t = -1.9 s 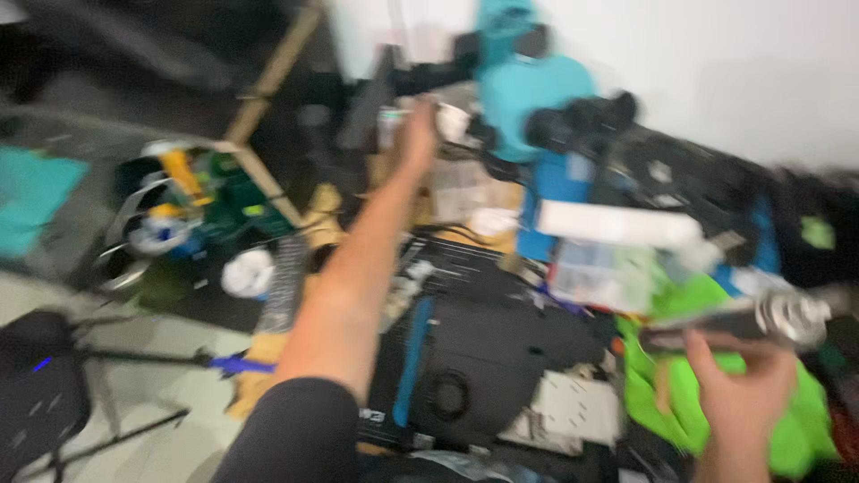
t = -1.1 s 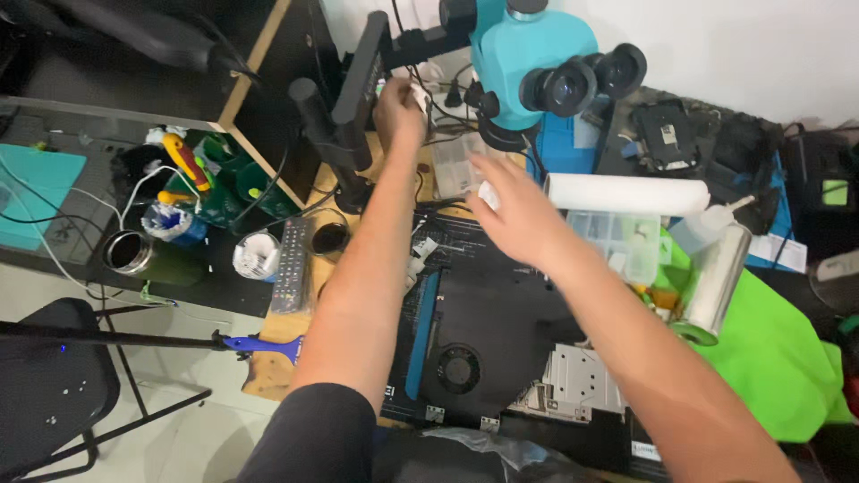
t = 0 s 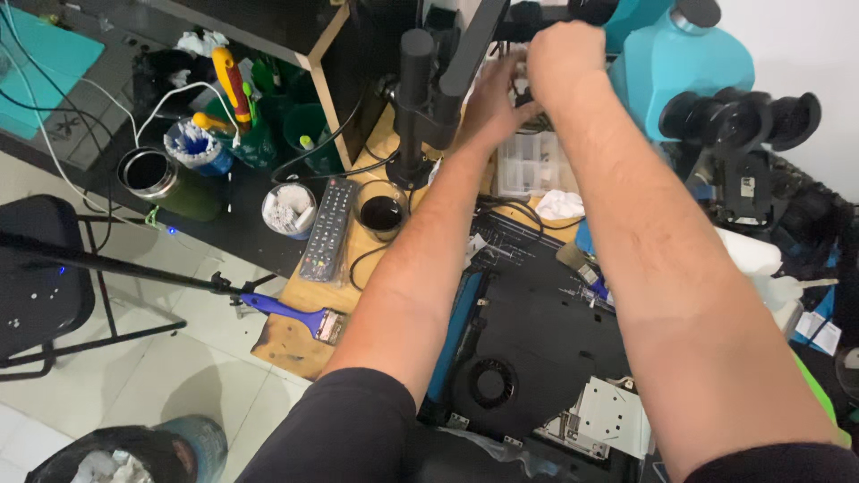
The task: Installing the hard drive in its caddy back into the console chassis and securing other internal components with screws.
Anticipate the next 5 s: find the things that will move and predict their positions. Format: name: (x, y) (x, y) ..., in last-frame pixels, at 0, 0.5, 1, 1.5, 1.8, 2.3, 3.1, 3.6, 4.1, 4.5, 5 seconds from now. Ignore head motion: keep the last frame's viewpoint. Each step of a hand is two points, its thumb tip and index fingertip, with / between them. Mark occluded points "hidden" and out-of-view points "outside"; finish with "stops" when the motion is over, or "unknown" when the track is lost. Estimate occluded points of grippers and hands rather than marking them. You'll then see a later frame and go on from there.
black power cable: (513, 208) (514, 206) (514, 208) (511, 207) (509, 208) (510, 207) (513, 201) (536, 183) (544, 197) (537, 198) (538, 204)
left hand: (565, 92)/(550, 41) (540, 92)/(514, 75) (494, 83)/(496, 92) (487, 94)/(495, 95) (490, 85)/(499, 92) (487, 92)/(499, 91) (481, 187)/(483, 188) (538, 195)/(523, 183) (531, 259)/(505, 248) (516, 305)/(486, 266) (517, 309)/(488, 269)
right hand: (543, 79)/(542, 59) (526, 101)/(530, 80) (536, 70)/(531, 73) (531, 76)/(525, 76) (530, 73)/(522, 77) (510, 79)/(514, 81) (534, 178)/(521, 174) (540, 209)/(560, 191) (567, 200)/(580, 193) (560, 212)/(587, 195) (555, 237)/(576, 238)

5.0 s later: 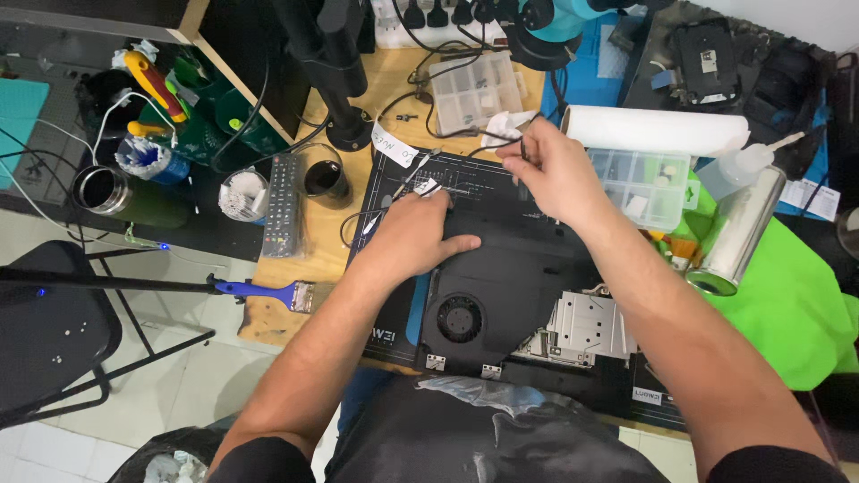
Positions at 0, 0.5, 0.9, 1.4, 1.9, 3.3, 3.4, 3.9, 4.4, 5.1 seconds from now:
black game console chassis: (526, 295) (534, 293) (532, 294) (530, 297) (530, 297) (540, 310) (543, 310) (539, 307) (537, 308) (541, 298)
black power cable: (481, 137) (475, 141) (478, 141) (477, 141) (487, 133) (501, 120) (511, 116) (510, 125) (502, 123) (505, 140)
left hand: (477, 246)/(447, 214) (491, 251)/(460, 203) (490, 253)/(463, 201) (490, 253)/(460, 189) (485, 266)/(457, 189) (480, 287)/(449, 198) (479, 285)/(449, 199) (479, 289)/(445, 198) (477, 278)/(441, 190) (480, 250)/(465, 210)
right hand: (507, 166)/(526, 162) (503, 186)/(531, 159) (495, 179)/(523, 160) (502, 179)/(533, 154) (500, 176)/(533, 150) (470, 202)/(472, 174) (469, 205)/(472, 177) (468, 210)/(465, 204) (467, 213)/(460, 208) (562, 151)/(556, 129)

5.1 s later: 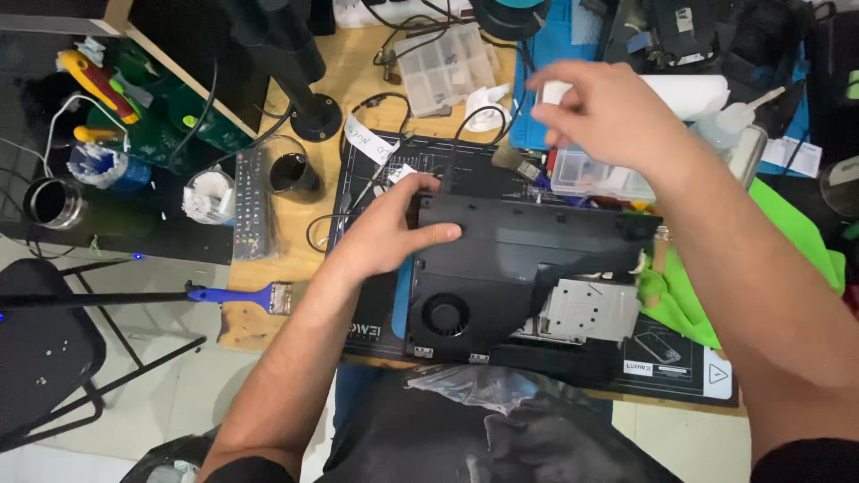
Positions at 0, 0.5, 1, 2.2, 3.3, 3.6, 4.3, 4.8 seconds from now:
HDMI cable with red plug: (529, 67) (541, 81) (552, 83) (549, 132) (552, 136) (551, 135) (548, 138) (564, 138)
white paper roll: (664, 95) (664, 95) (640, 81) (626, 101) stops
clear plastic compartment box: (597, 174) (597, 174) (618, 186) (646, 112) stops
left hand: (456, 238)/(439, 197) (453, 235)/(428, 198) (450, 249)/(433, 203) (460, 270)/(443, 215) stops
right hand: (533, 127)/(525, 104) (546, 159)/(600, 154) (558, 127)/(573, 144) (520, 186)/(526, 196) (532, 214)/(517, 193) (528, 215)/(516, 198) (530, 219)/(518, 205) (534, 221)/(523, 199)

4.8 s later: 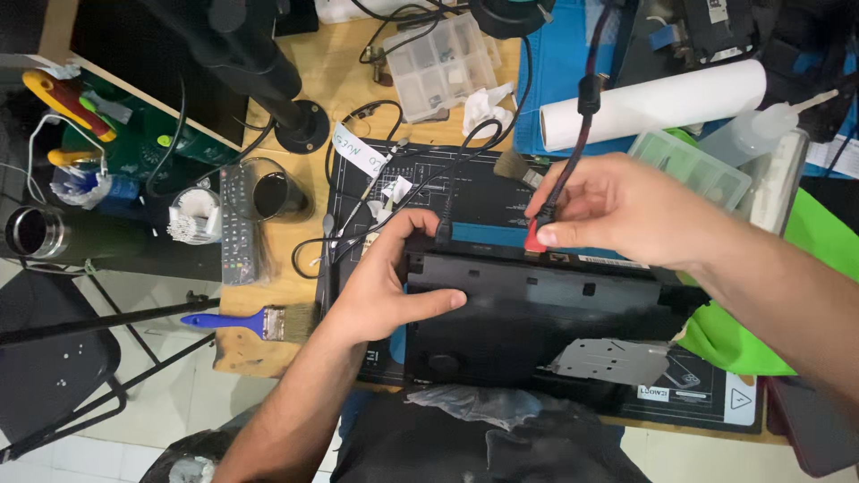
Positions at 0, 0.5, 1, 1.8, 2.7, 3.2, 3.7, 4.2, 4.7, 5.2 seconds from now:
black game console chassis: (537, 322) (536, 324) (533, 326) (539, 329) (540, 331) (537, 328) (529, 318) (527, 312) (521, 308) (528, 313)
HDMI cable with red plug: (577, 150) (577, 151) (596, 178) (593, 161) (593, 163) (587, 169) (530, 155) stops
left hand: (461, 302)/(439, 245) (467, 311)/(448, 242) (469, 304)/(451, 246) (468, 316)/(454, 251) (468, 321)/(452, 255) (468, 316)/(450, 254) (463, 286)/(445, 234) (448, 257)/(437, 222) (448, 242)/(426, 203) (477, 293)/(468, 247)
right hand: (543, 248)/(530, 220) (537, 228)/(527, 224) (561, 258)/(563, 236) (539, 241)/(533, 227) (550, 253)/(539, 228) (541, 265)/(529, 246) (553, 261)/(549, 250) (636, 255)/(605, 226) (599, 269)/(599, 224) (585, 312)/(589, 267)

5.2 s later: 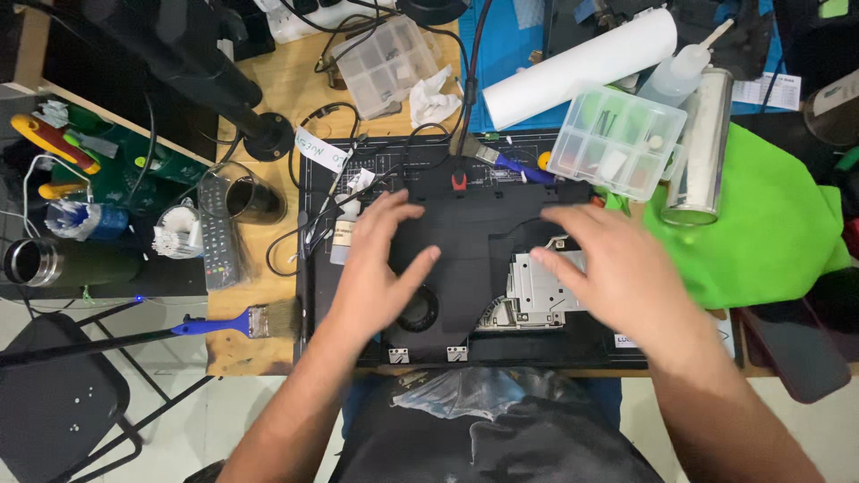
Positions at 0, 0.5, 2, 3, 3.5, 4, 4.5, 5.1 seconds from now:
left hand: (435, 255)/(421, 214) (453, 303)/(432, 245) (422, 321)/(403, 282) (512, 403)/(514, 383) (515, 411)/(515, 390) (524, 397)/(514, 381) (520, 401)/(516, 386) (507, 397)/(507, 380)
right hand: (539, 261)/(541, 221) (513, 323)/(526, 264) (565, 343)/(575, 326) (523, 384)/(514, 388) (524, 386)/(516, 395) (528, 367)/(511, 363) (531, 386)/(519, 363) (521, 385)/(509, 361)

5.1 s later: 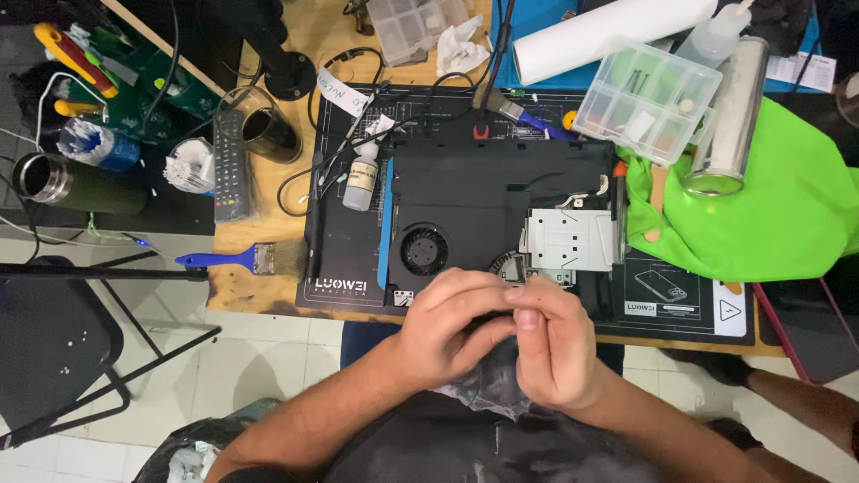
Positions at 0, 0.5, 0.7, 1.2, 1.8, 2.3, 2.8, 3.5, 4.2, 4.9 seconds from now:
remote control in plastic wrap: (231, 164) (231, 164) (231, 164) (231, 164) (231, 164) (231, 164) (227, 195) (178, 243) (459, 266) (491, 320)
left hand: (516, 332)/(517, 314) (519, 330)/(515, 315) (516, 332)/(514, 314) (499, 317)/(493, 308) (520, 307)/(512, 296) (497, 301)/(490, 276) (261, 230)/(218, 212) (227, 278)/(198, 275) (481, 334)/(479, 302) (507, 364)/(499, 347)
right hand: (530, 324)/(520, 299) (533, 319)/(520, 295) (528, 318)/(512, 297) (508, 310)/(457, 285) (531, 288)/(508, 218) (509, 279)/(490, 216) (254, 254)/(255, 221) (189, 239)/(236, 220) (436, 235)/(441, 237) (464, 304)/(465, 312)

